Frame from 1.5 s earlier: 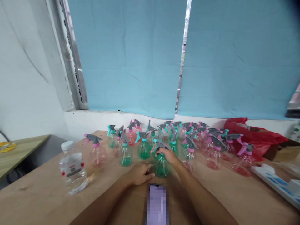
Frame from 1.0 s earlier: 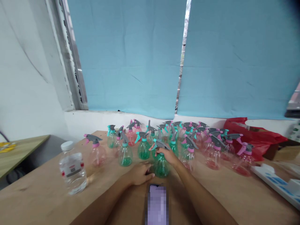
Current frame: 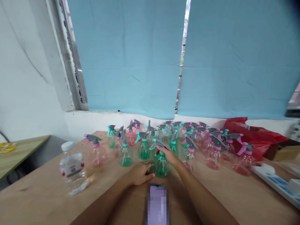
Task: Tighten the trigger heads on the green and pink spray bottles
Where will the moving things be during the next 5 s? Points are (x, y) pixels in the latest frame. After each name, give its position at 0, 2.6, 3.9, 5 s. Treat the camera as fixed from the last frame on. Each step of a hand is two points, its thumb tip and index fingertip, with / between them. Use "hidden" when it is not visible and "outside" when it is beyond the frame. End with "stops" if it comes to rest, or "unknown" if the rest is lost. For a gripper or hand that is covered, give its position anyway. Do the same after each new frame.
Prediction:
green spray bottle: (161, 162) (207, 163) stops
green spray bottle: (126, 154) (133, 160) (157, 165) (158, 166)
left hand: (154, 176)/(151, 173) (135, 149)/(127, 142) (147, 168)/(145, 169) (148, 171)/(147, 170)
right hand: (156, 146)/(152, 148) (162, 139)/(158, 138) (155, 152)/(149, 149) (155, 152)/(149, 150)

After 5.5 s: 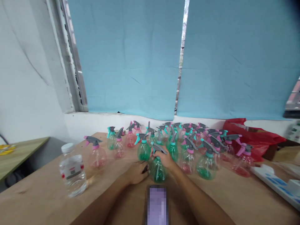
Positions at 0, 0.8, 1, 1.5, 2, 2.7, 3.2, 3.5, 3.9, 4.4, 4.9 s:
green spray bottle: (158, 167) (158, 167) (158, 167) (158, 166) (157, 165) (149, 161) (133, 149) (129, 155) (123, 157) stops
green spray bottle: (144, 149) (144, 149) (144, 149) (144, 149) (144, 149) (144, 149) (144, 149) (144, 149) (143, 150) (148, 158) (152, 160)
left hand: (148, 173)/(147, 171) (148, 173)/(148, 171) (148, 173)/(148, 171) (148, 173)/(148, 171) (150, 179)/(152, 159) (152, 170)/(149, 156) (135, 152)/(127, 136) (132, 159)/(125, 146) (127, 159)/(120, 148) unknown
right hand: (155, 154)/(151, 153) (154, 154)/(150, 152) (154, 153)/(149, 149) (154, 152)/(151, 152) (154, 149)/(151, 146) (160, 146)/(153, 143) (142, 134)/(139, 126) (137, 140)/(135, 133) (139, 140)/(136, 138) (141, 146)/(135, 141) (145, 146)/(145, 146)

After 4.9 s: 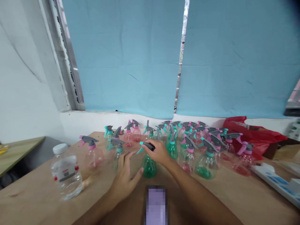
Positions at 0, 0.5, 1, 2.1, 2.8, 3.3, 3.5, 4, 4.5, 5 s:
green spray bottle: (150, 164) (155, 166) (154, 163) (157, 166) (159, 170) (158, 168) (159, 169) (158, 169) (158, 168) (155, 164)
left hand: (140, 168)/(136, 154) (151, 157)/(152, 159) (150, 153)/(153, 157) (149, 171)/(154, 168) (150, 172)/(154, 169) (150, 172)/(152, 170) (150, 172)/(152, 170) (150, 172)/(152, 171) (150, 172)/(152, 171) (157, 176)/(156, 155)
right hand: (143, 146)/(143, 146) (152, 144)/(152, 143) (151, 149)/(150, 145) (155, 151)/(150, 148) (155, 154)/(151, 151) (155, 153)/(151, 150) (155, 153)/(153, 153) (155, 153)/(150, 149) stops

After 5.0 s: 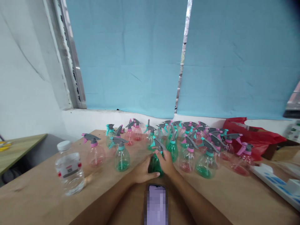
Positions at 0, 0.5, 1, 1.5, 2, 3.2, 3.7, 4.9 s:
green spray bottle: (156, 162) (141, 158) (137, 154) (135, 151) stops
green spray bottle: hidden hidden (159, 146) (159, 146) (156, 148) (157, 160) (158, 163) (160, 164)
left hand: (157, 174)/(157, 154) (145, 167)/(138, 151) (142, 162)/(133, 146) (137, 158)/(128, 146) unknown
right hand: (156, 151)/(153, 148) (153, 149)/(151, 139) (146, 143)/(151, 130) (144, 147)/(147, 138) (151, 139)/(148, 135) (153, 145)/(151, 140) (155, 151)/(152, 149) (156, 151)/(151, 146)

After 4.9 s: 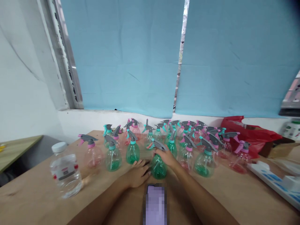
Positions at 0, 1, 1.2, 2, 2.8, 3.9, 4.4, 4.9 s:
green spray bottle: (159, 164) (159, 166) (158, 166) (159, 166) (153, 159) (152, 150) (153, 149) (152, 148)
right hand: (155, 151)/(149, 146) (155, 153)/(150, 150) (156, 153)/(151, 151) (155, 152)/(152, 151) (153, 152)/(152, 145) (152, 155)/(154, 143) (153, 156)/(151, 145) (166, 136)/(163, 131)

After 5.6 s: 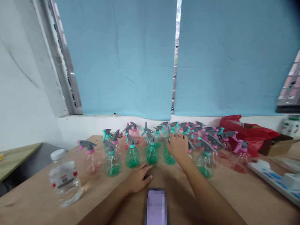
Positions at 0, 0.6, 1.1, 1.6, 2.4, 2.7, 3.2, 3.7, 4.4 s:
green spray bottle: (169, 153) (164, 160) (163, 160) (164, 162) (158, 169) stops
left hand: (151, 177)/(154, 167) (151, 177)/(153, 162) (152, 174)/(153, 160) (151, 174)/(153, 160) (147, 176)/(152, 169) (147, 177)/(152, 171) stops
right hand: (169, 139)/(170, 138) (165, 142)/(164, 137) (160, 144)/(160, 139) (158, 149)/(153, 146) (153, 154)/(148, 152) (153, 155)/(150, 155) (153, 156)/(148, 154) stops

